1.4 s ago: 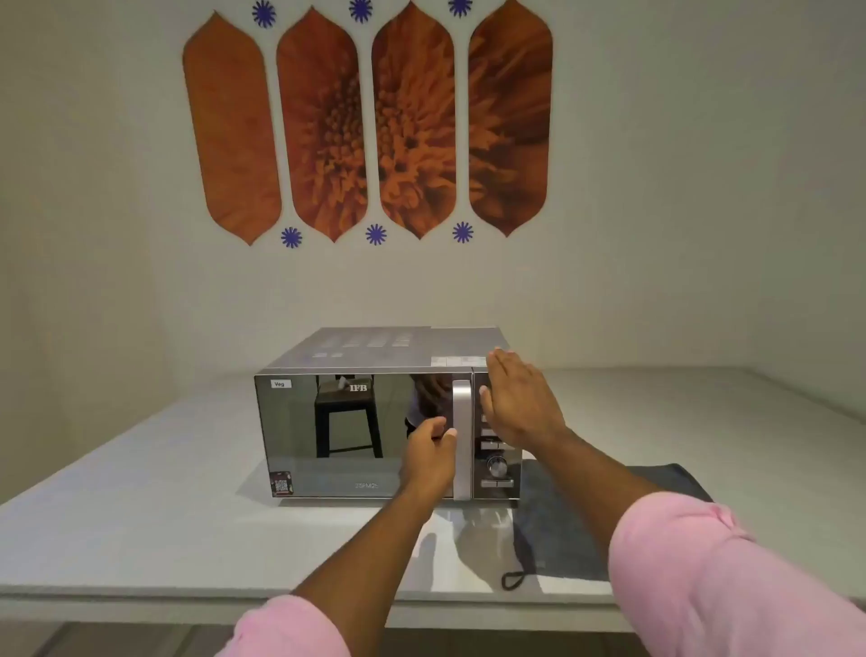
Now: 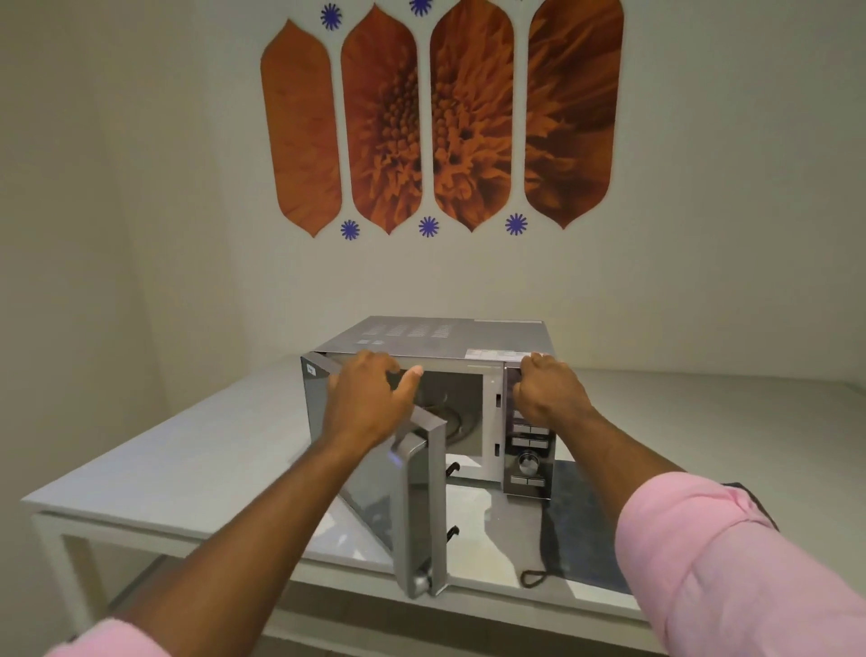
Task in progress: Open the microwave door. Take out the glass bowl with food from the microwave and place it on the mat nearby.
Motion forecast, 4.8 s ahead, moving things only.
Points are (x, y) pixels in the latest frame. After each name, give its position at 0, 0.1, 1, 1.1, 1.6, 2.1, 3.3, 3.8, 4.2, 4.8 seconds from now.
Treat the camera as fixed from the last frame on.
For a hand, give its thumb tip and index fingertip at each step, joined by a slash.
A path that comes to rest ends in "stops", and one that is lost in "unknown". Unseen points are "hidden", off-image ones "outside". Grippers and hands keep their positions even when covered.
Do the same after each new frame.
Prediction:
microwave door: (368, 467) (354, 473) (231, 491) (228, 489) (218, 480) stops
glass bowl with orange food: hidden (421, 410) (421, 410) (421, 410) (421, 410) (421, 410) (417, 417) (435, 449) (503, 490) (631, 503)
left hand: (419, 364)/(403, 382) (413, 376)/(383, 406) (336, 442)/(284, 374) (333, 440)/(280, 375) (357, 413)/(311, 385) (383, 405)/(392, 409) (394, 406)/(406, 402) (402, 423)/(424, 445) (464, 460)/(497, 479) (604, 468)/(623, 488)
right hand: (523, 382)/(528, 370) (522, 381)/(528, 369) (511, 394)/(527, 365) (509, 396)/(527, 363) (489, 419)/(499, 374) (436, 417)/(440, 418) (438, 411)/(428, 412) (456, 446)/(451, 447) (530, 489)/(537, 467) (661, 518)/(690, 511)

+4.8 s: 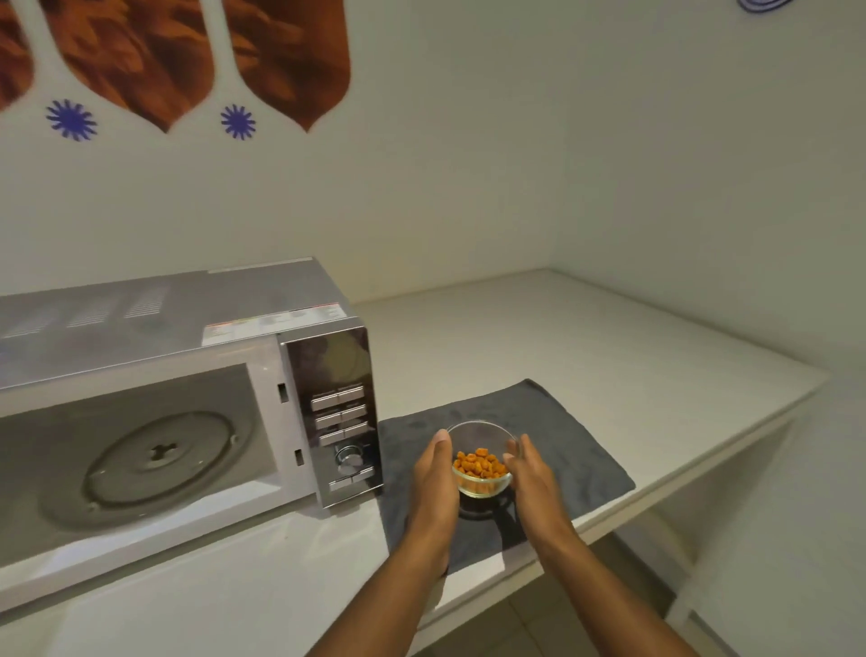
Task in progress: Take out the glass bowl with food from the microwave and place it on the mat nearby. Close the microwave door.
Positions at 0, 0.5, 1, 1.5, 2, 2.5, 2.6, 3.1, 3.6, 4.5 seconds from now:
microwave door: outside outside outside outside outside outside outside outside (110, 546) (91, 505)
glass bowl with orange food: (480, 461) (485, 441) (501, 464) stops
left hand: (441, 431)/(457, 437) (450, 414)/(472, 422) (461, 418)/(442, 420) (366, 444)/(339, 411) outside outside outside outside outside outside
right hand: (504, 457)/(519, 433) (509, 441)/(517, 424) (523, 421)/(548, 401) (365, 379)/(385, 319) (234, 409)/(275, 328) (249, 406)/(274, 332) (250, 404)/(273, 332) (246, 393)/(273, 333) (204, 351)/(267, 359) (273, 344)/(287, 347)

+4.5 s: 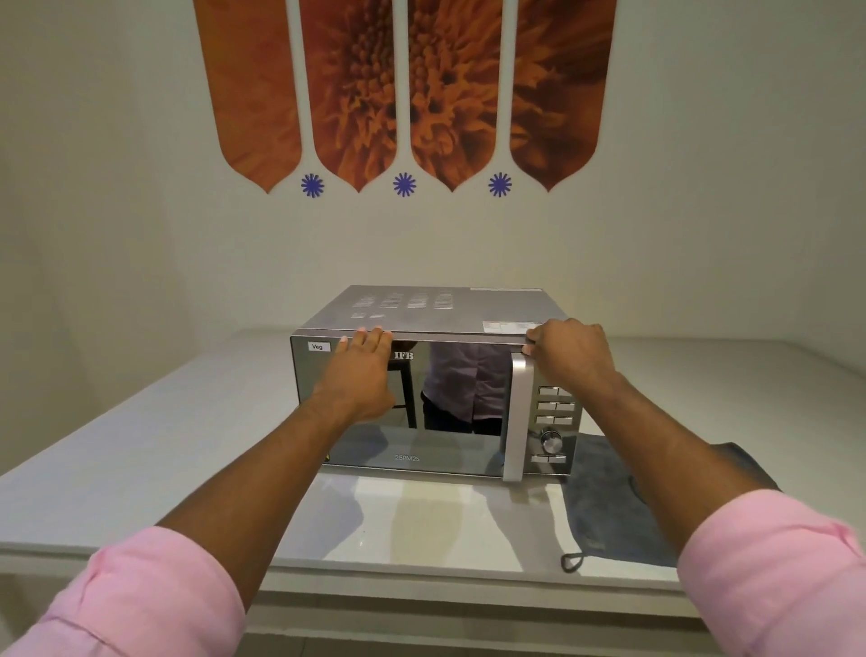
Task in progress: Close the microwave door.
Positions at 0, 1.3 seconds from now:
left hand: (378, 387)/(386, 327) (454, 309)/(408, 258)
right hand: (532, 340)/(536, 345) (509, 280)/(541, 235)

